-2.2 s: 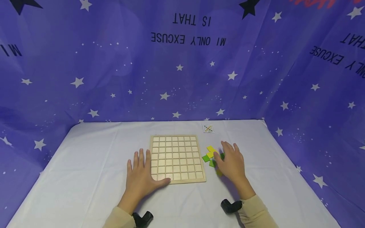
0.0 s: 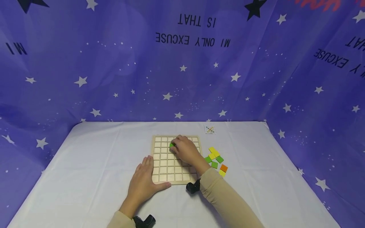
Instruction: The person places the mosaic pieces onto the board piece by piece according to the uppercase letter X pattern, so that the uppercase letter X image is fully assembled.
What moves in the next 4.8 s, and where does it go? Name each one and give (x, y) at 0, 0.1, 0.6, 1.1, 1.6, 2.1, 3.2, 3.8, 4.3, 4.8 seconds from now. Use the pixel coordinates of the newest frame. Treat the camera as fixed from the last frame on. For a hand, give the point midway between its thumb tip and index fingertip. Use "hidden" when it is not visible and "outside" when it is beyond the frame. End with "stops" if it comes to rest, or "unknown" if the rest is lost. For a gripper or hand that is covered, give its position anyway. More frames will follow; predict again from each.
green square tile: (172, 146) (168, 145) (164, 145) stops
green square tile: (220, 159) (220, 159) (220, 159) (220, 159) (220, 159) (220, 159) (221, 159) (221, 157) (195, 150) (173, 150)
right hand: (170, 146) (166, 146) (162, 146) (161, 145) (162, 146) (181, 146) (219, 161) (220, 159) (193, 152) (171, 151)

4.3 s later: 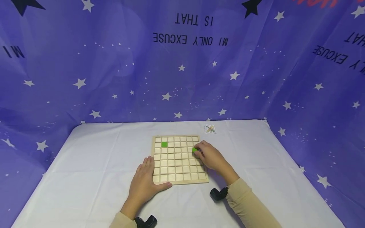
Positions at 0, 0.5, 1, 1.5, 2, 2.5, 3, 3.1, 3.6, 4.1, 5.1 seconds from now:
green square tile: (195, 150) (173, 150) stops
orange square tile: (225, 167) (225, 167) (225, 167) (225, 167) (225, 167) (225, 167) (225, 167) (225, 167) (228, 165) (227, 162) (181, 158)
right hand: (193, 151) (171, 151) (169, 150) (168, 151) (176, 152) (207, 154) (226, 163) (227, 164) (225, 165) (226, 165) (178, 159)

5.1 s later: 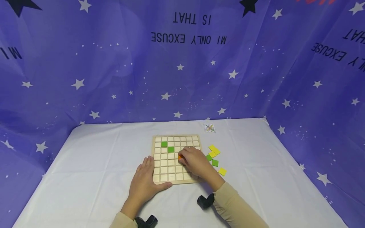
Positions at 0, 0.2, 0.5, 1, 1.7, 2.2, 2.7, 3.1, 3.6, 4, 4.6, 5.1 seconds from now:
green square tile: (215, 163) (215, 163) (215, 163) (215, 163) (215, 163) (215, 163) (215, 163) (214, 163) (199, 161) (185, 162) stops
right hand: (178, 159) (175, 157) (174, 157) (174, 156) (185, 156) (212, 161) (215, 165) (213, 165) (198, 163) (184, 164) stops

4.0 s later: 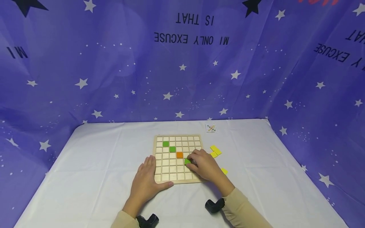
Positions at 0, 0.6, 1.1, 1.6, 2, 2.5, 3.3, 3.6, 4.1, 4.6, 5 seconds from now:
green square tile: (210, 158) (210, 158) (210, 158) (210, 158) (210, 158) (209, 158) (211, 163) (209, 161) (198, 168) stops
right hand: (186, 164) (185, 163) (185, 164) (202, 160) (213, 162) (207, 160) (210, 165) (207, 164) (196, 170) stops

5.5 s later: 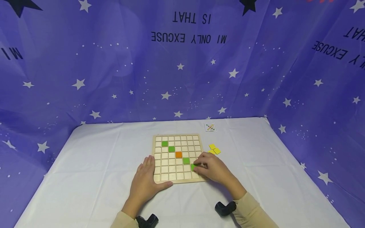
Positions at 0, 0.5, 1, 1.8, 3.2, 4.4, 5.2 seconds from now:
yellow square tile: (213, 147) (213, 147) (213, 146) (208, 141) (190, 143) stops
right hand: (194, 168) (212, 149) (211, 148) (207, 142) (188, 143) (211, 145) (215, 153)

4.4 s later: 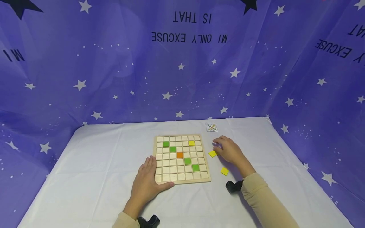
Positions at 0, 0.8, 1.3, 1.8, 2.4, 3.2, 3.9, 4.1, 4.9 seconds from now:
yellow square tile: hidden (216, 152) (211, 149) (191, 149) (186, 150) stops
right hand: (212, 145) (217, 154) (210, 151) (190, 152) (185, 152) (185, 151) (209, 151) (211, 155) (206, 155)

